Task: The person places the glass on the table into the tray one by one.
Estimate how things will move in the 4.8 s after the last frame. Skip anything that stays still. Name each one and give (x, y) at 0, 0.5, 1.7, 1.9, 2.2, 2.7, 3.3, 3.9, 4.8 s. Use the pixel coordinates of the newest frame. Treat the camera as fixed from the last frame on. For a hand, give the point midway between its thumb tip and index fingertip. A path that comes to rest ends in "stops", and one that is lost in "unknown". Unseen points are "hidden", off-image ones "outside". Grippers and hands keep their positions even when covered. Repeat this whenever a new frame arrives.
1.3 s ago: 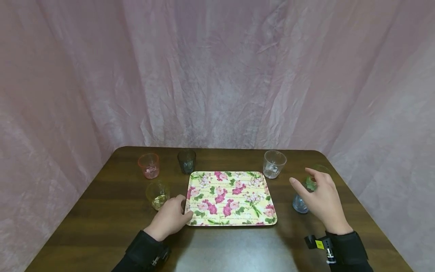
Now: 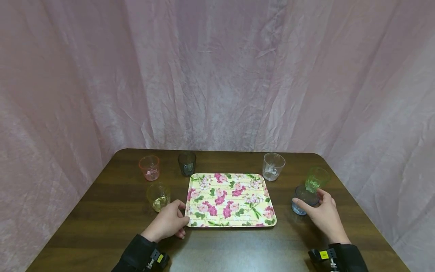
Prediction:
blue glass: (304, 199) (304, 199) (304, 199) (303, 199) (302, 197) (301, 195) (299, 192) (296, 189) (290, 186)
right hand: (306, 191) (302, 194) (300, 196) (299, 196) (299, 194) (297, 192) (295, 190) (292, 187) (287, 183)

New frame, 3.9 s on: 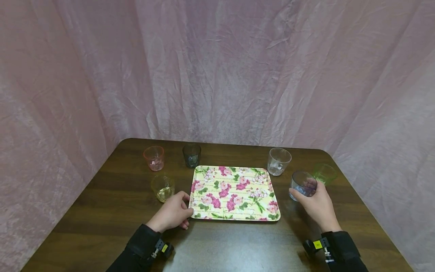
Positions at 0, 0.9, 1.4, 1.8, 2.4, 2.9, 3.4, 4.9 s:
blue glass: (302, 186) (297, 183) (289, 180) (283, 177) (273, 172) (267, 170) (261, 169) (243, 160)
right hand: (297, 184) (292, 179) (285, 177) (280, 174) (268, 169) (262, 168) (257, 167) (239, 158)

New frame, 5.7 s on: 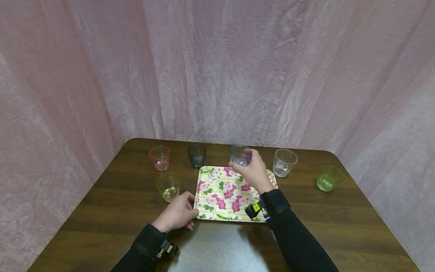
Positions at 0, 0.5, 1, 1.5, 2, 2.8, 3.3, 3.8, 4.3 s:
blue glass: (240, 159) (234, 158) (227, 159) (224, 162) (219, 165) (214, 168) stops
right hand: (236, 156) (229, 156) (224, 158) (221, 161) (216, 164) (212, 168) stops

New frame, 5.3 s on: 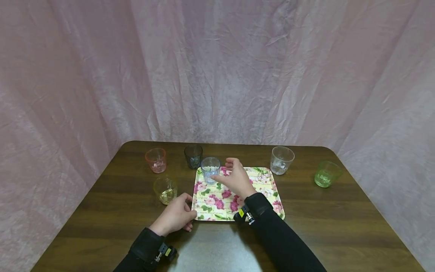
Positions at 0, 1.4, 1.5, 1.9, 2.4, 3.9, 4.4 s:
right hand: (218, 166) (235, 164) (237, 164) (245, 164) (254, 162) (275, 162) (284, 162)

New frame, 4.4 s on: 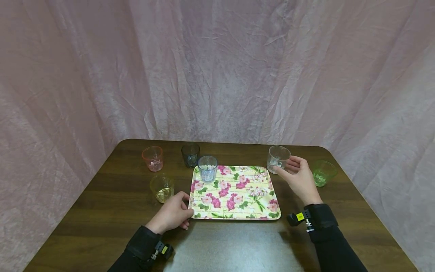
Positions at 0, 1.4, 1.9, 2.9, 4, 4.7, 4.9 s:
right hand: (281, 161) (318, 165) (330, 168) (331, 172) (321, 170) stops

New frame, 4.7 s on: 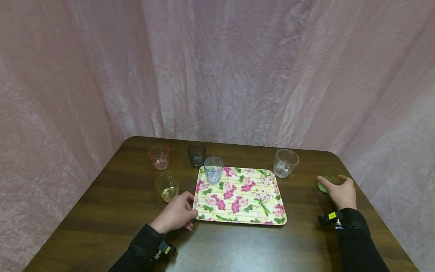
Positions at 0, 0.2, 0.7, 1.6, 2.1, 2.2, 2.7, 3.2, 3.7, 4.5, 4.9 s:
green glass: (330, 180) (330, 180) (331, 179) (329, 174) (328, 171) (328, 171) (325, 165) (322, 161) (319, 158) (311, 155) (306, 152)

